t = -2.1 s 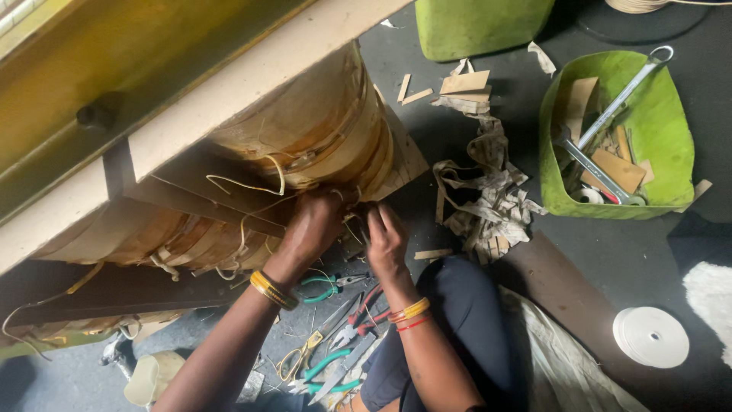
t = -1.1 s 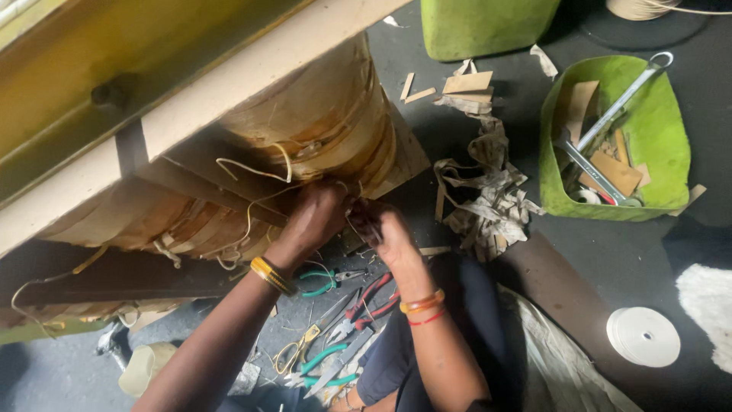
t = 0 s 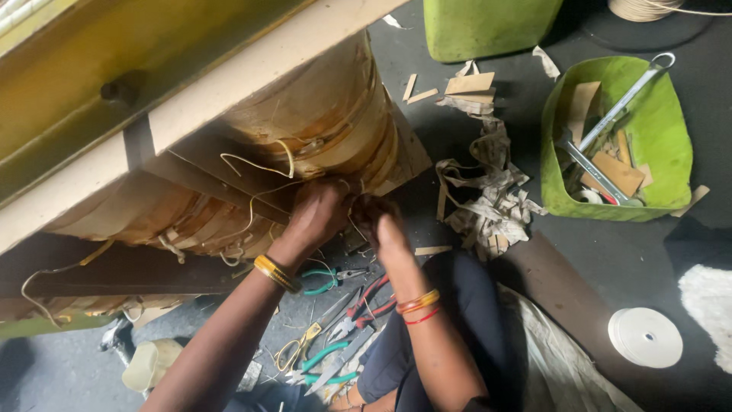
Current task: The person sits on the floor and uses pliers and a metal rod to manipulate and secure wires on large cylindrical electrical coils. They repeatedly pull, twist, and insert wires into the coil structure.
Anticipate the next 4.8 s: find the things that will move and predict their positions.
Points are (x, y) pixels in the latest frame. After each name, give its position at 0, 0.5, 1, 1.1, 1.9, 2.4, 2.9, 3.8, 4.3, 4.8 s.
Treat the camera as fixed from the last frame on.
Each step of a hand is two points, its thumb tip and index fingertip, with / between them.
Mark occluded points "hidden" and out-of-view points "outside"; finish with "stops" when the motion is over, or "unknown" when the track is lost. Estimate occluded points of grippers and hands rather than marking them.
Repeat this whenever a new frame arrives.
large green-handled cutting pliers: (316, 366) (316, 366) (316, 366) (316, 366) (316, 366) (316, 366) (316, 366) (339, 291) (348, 253) (356, 244)
short paper-covered coil wire: (355, 206) (356, 208) (350, 204) (355, 207) (356, 196) hidden hidden (357, 192) stops
left hand: (353, 200)/(355, 193) (352, 201)/(350, 195) (351, 198)/(352, 191) (349, 198)/(352, 192) (354, 195)/(356, 189) (362, 194)/(360, 180) (378, 205)/(383, 187) (350, 206)/(350, 196) (359, 197)/(360, 191) (355, 201)/(354, 202)
right hand: (369, 206)/(368, 202) (374, 213)/(370, 198) (373, 211)/(369, 198) (367, 207)/(366, 195) (371, 208)/(366, 191) (390, 192)/(387, 183) (348, 312)/(347, 314) (336, 297)/(355, 277) (343, 255)/(346, 263) (354, 236)/(351, 238)

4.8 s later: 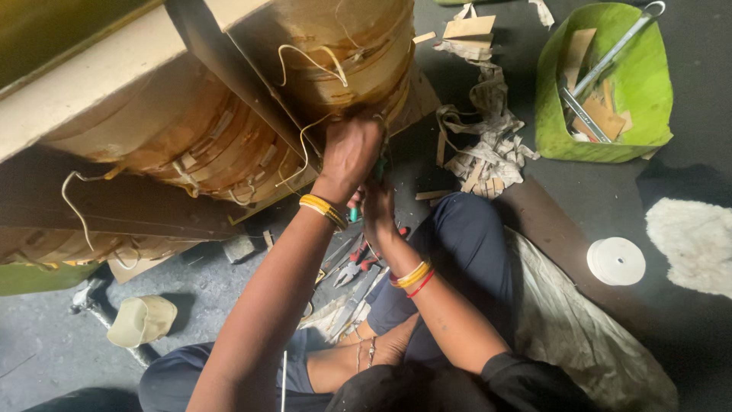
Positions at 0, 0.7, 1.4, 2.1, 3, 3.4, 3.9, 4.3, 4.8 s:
large green-handled cutting pliers: (373, 177) (343, 204) (317, 228) (310, 237) stops
dark-handled knife: (352, 304) hidden hidden hidden (403, 179) (383, 119) (352, 137) hidden hidden
long paper-covered coil wire: (303, 140) (303, 140) (303, 140) (303, 140) (303, 140) (337, 158) (349, 166) (364, 174) (362, 178)
short paper-covered coil wire: (382, 119) (371, 114) (363, 113) stops
left hand: (371, 135)/(369, 136) (377, 136)/(375, 133) (284, 375)/(282, 360) (275, 309)/(277, 297) (327, 251)/(332, 205) (336, 192)/(339, 194) (349, 202)/(363, 194) (361, 224)/(366, 213) (365, 219)/(379, 226)
right hand: (366, 173)/(362, 175) (340, 236)/(338, 224) (336, 243)/(332, 218) (344, 264)/(343, 253) (406, 191)/(401, 196) (400, 131)/(399, 126) (373, 133)/(373, 130) (384, 152)/(374, 151) (386, 170)/(378, 167)

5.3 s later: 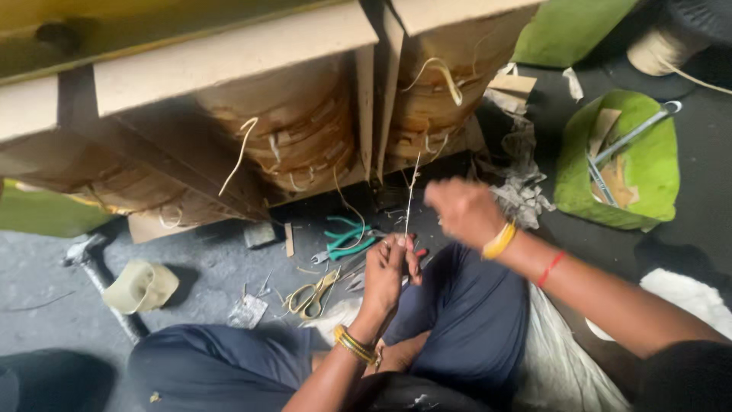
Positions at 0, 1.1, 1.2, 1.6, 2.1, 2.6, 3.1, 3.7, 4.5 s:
dark-handled knife: hidden (484, 157) (459, 164) (507, 121) (446, 125) hidden hidden hidden hidden
short paper-covered coil wire: (436, 145) (451, 113) (441, 121) (433, 125) (431, 126) (436, 149) (434, 158) (421, 147) (421, 141)
left hand: (403, 248)/(413, 262) (372, 235)/(358, 246) (414, 171)/(404, 196) (426, 148)/(424, 126) (431, 143)/(433, 122) (432, 168)/(441, 166) (402, 171)/(409, 170) (416, 166)/(428, 176) (419, 156)/(427, 176)
right hand: (435, 217)/(432, 212) (466, 136)/(464, 138) (455, 158)/(453, 156) (502, 129)/(508, 130) (462, 124)/(456, 125) (469, 156)/(466, 153) (488, 297)/(483, 295) (440, 148)/(445, 147) (470, 295)/(476, 293)

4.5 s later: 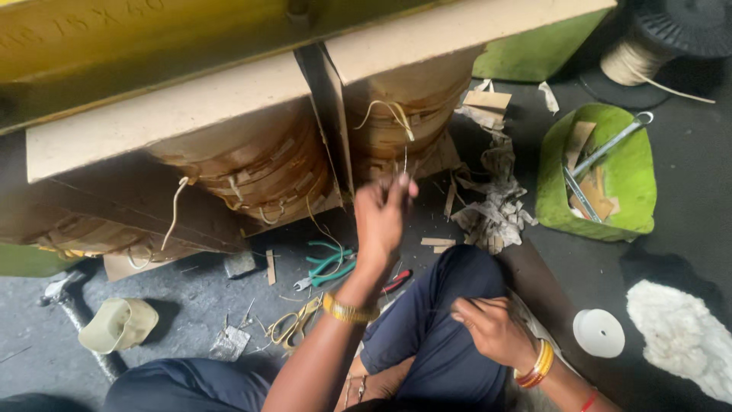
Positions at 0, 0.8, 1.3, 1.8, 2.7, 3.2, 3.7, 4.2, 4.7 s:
short paper-covered coil wire: (405, 162) (410, 167) (428, 138) (435, 135) (398, 145) (378, 151) (388, 144) (422, 168) (431, 149)
left hand: (403, 178)/(412, 197) (389, 195)/(400, 171) (413, 153)/(407, 139) (414, 144)/(412, 132) (387, 174)/(375, 159) unknown
right hand: (459, 313)/(464, 312) (425, 130)/(416, 128) (432, 143)/(430, 136) (432, 134)/(430, 137) (430, 157)/(421, 152) (391, 139)/(391, 129) (404, 142)/(401, 127) (424, 137)/(423, 141) (435, 138)/(434, 151)

